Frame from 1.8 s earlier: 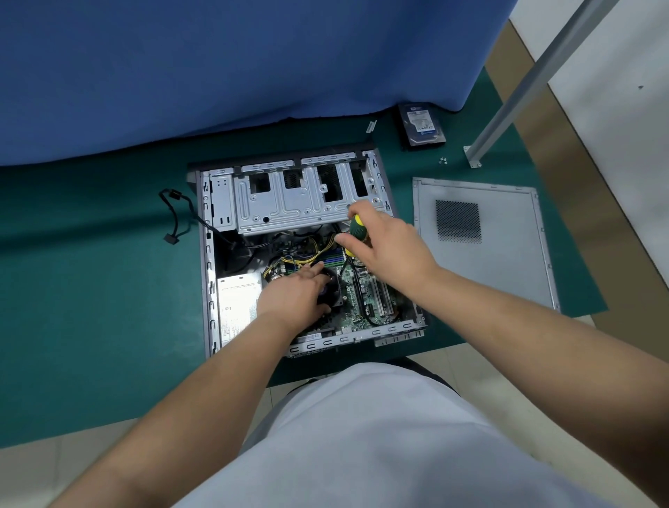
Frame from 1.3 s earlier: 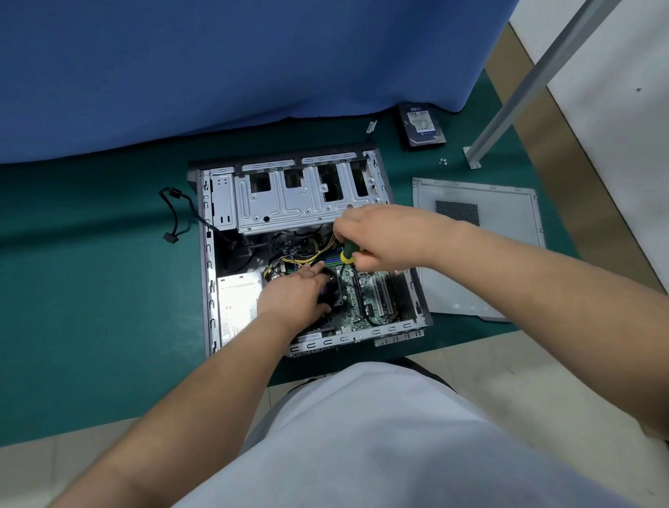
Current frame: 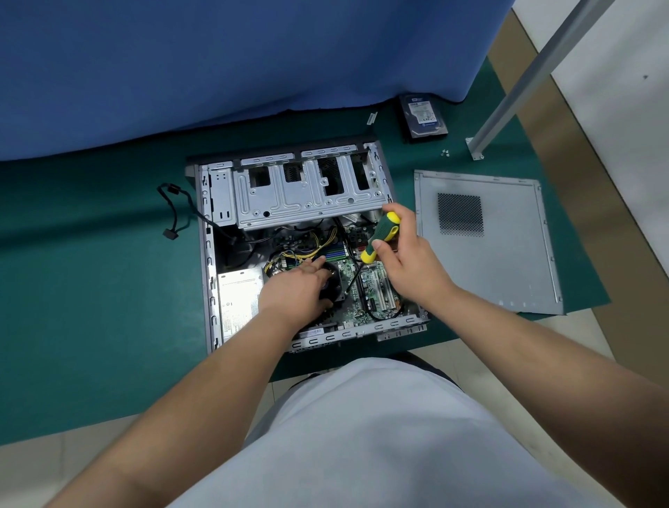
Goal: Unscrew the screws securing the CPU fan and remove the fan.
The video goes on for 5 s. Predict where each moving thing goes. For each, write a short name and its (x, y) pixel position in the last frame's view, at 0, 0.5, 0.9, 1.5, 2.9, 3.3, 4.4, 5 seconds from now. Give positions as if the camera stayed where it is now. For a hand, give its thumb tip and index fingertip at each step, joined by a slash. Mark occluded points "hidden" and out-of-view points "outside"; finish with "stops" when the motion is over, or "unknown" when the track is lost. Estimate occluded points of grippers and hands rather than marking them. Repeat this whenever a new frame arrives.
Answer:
green and yellow screwdriver: (374, 246) (355, 272) (351, 284) (358, 280) (348, 282) hidden hidden (344, 281)
left hand: (331, 297)/(330, 267) (331, 299)/(329, 271) (331, 301)/(331, 272) (312, 302)/(328, 277) (319, 298)/(328, 281) stops
right hand: (377, 241)/(385, 208) (353, 276)/(350, 261) (351, 280)/(354, 264) (348, 279)/(351, 256) (340, 280)/(336, 263) (338, 284)/(330, 275) (339, 253)/(357, 243) (325, 266)/(340, 246)

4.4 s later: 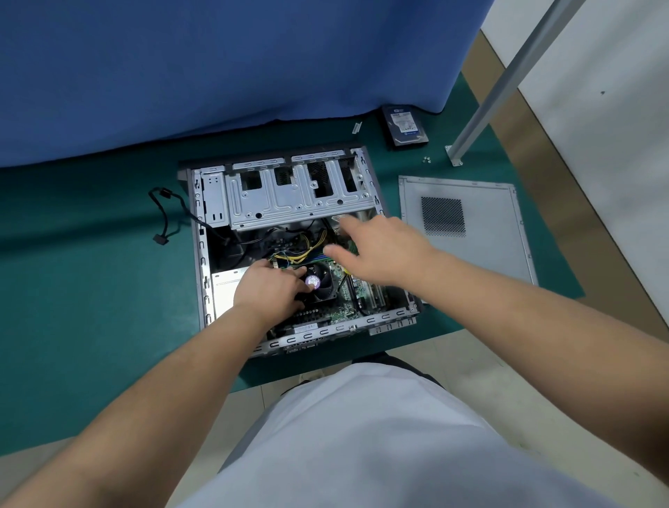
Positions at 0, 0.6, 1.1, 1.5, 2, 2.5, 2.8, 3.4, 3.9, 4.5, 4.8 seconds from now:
green and yellow screwdriver: hidden (336, 273) (340, 263) (343, 254) (356, 231) (307, 232) (299, 233) (298, 235) (288, 243) (280, 252) (276, 248)
left hand: (310, 295)/(319, 277) (307, 296)/(316, 280) (309, 296)/(318, 280) (308, 296)/(316, 278) (264, 274)/(263, 258) (252, 269)/(251, 266) (250, 268)/(248, 266) (250, 267)/(249, 264) (251, 267)/(249, 264) (250, 268)/(246, 271) (249, 267)/(247, 273)
right hand: (331, 247)/(347, 238) (317, 259)/(332, 241) (332, 274)/(330, 257) (338, 262)/(337, 241) (351, 229)/(362, 209) (302, 231)/(311, 210) (294, 232)/(301, 212) (296, 233)/(302, 213) (293, 250)/(282, 233) (254, 237)/(268, 216) (262, 227)/(282, 215)

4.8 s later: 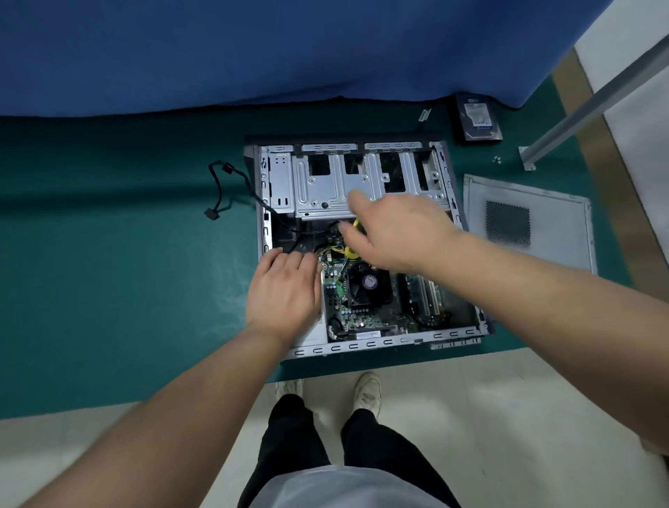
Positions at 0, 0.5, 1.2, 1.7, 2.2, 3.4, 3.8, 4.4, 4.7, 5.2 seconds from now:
green and yellow screwdriver: (352, 249) (354, 256) (346, 266) (352, 257) hidden (343, 259) (358, 244) (378, 259) stops
left hand: (315, 263)/(309, 267) (318, 286)/(313, 259) (321, 314)/(309, 275) stops
right hand: (342, 225)/(361, 212) (337, 224)/(362, 207) (339, 272)/(330, 248) (336, 255)/(340, 231) (329, 242)/(350, 216) (338, 264)/(333, 237) (354, 247)/(354, 220) (375, 259)/(378, 235) stops

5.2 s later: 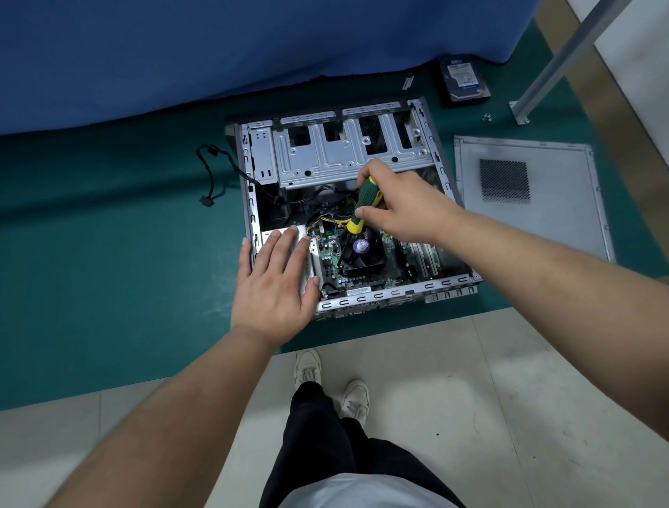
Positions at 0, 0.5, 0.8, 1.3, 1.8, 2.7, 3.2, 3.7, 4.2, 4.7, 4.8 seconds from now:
green and yellow screwdriver: (361, 213) (352, 221) (332, 245) (338, 248) (335, 248) (318, 228) (340, 242) (339, 245) (333, 246) (332, 244) (335, 241)
right hand: (357, 210)/(361, 188) (350, 226)/(344, 202) (336, 244)/(320, 234) (314, 231)/(332, 203) (307, 219)/(344, 201) (302, 228)/(330, 207) (310, 209)/(338, 190) (308, 226)/(326, 206) (316, 234)/(320, 216) (327, 240)/(321, 225) (332, 239)/(319, 221)

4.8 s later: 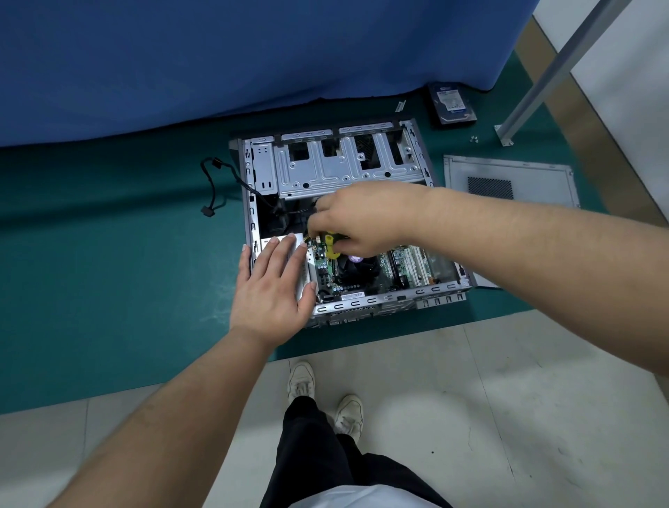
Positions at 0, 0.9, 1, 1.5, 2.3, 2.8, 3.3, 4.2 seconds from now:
green and yellow screwdriver: (331, 246) (332, 249) (331, 231) (335, 251) (369, 219) (418, 200) (479, 200) (440, 219)
left hand: (308, 280)/(297, 246) (307, 281)/(297, 245) (307, 281)/(297, 245) (308, 282)/(297, 246) (308, 266)/(304, 248) (399, 173)/(404, 175) (372, 183)/(366, 165) (341, 217)/(345, 173)
right hand: (328, 244)/(317, 228) (321, 250)/(317, 225) (310, 234)/(331, 209) (309, 232)/(330, 212) (372, 207)/(371, 205) (422, 209)/(425, 205) (468, 196)/(490, 206) (446, 218)/(450, 225)

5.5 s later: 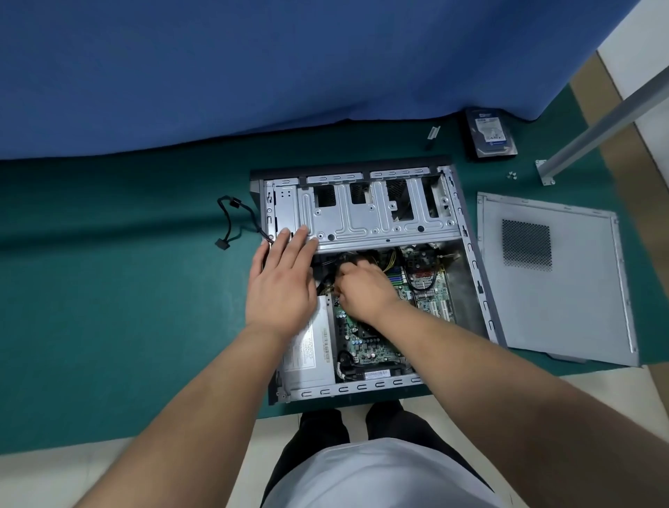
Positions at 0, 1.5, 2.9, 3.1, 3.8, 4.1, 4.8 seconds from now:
black CPU fan with heatsink: (361, 318) (377, 313) (417, 250) (402, 202) (381, 188) (379, 202) (403, 226)
left hand: (304, 273)/(310, 240) (312, 272)/(315, 243) (448, 289)/(414, 240) (435, 212)/(387, 197) (398, 186)/(381, 199) (404, 201)/(381, 216) (427, 231)/(369, 217)
right hand: (344, 295)/(340, 292) (371, 316)/(367, 266) (442, 276)/(428, 204) (458, 213)/(459, 184) (413, 285)/(411, 280) (408, 289)/(401, 283) (480, 189)/(474, 197)

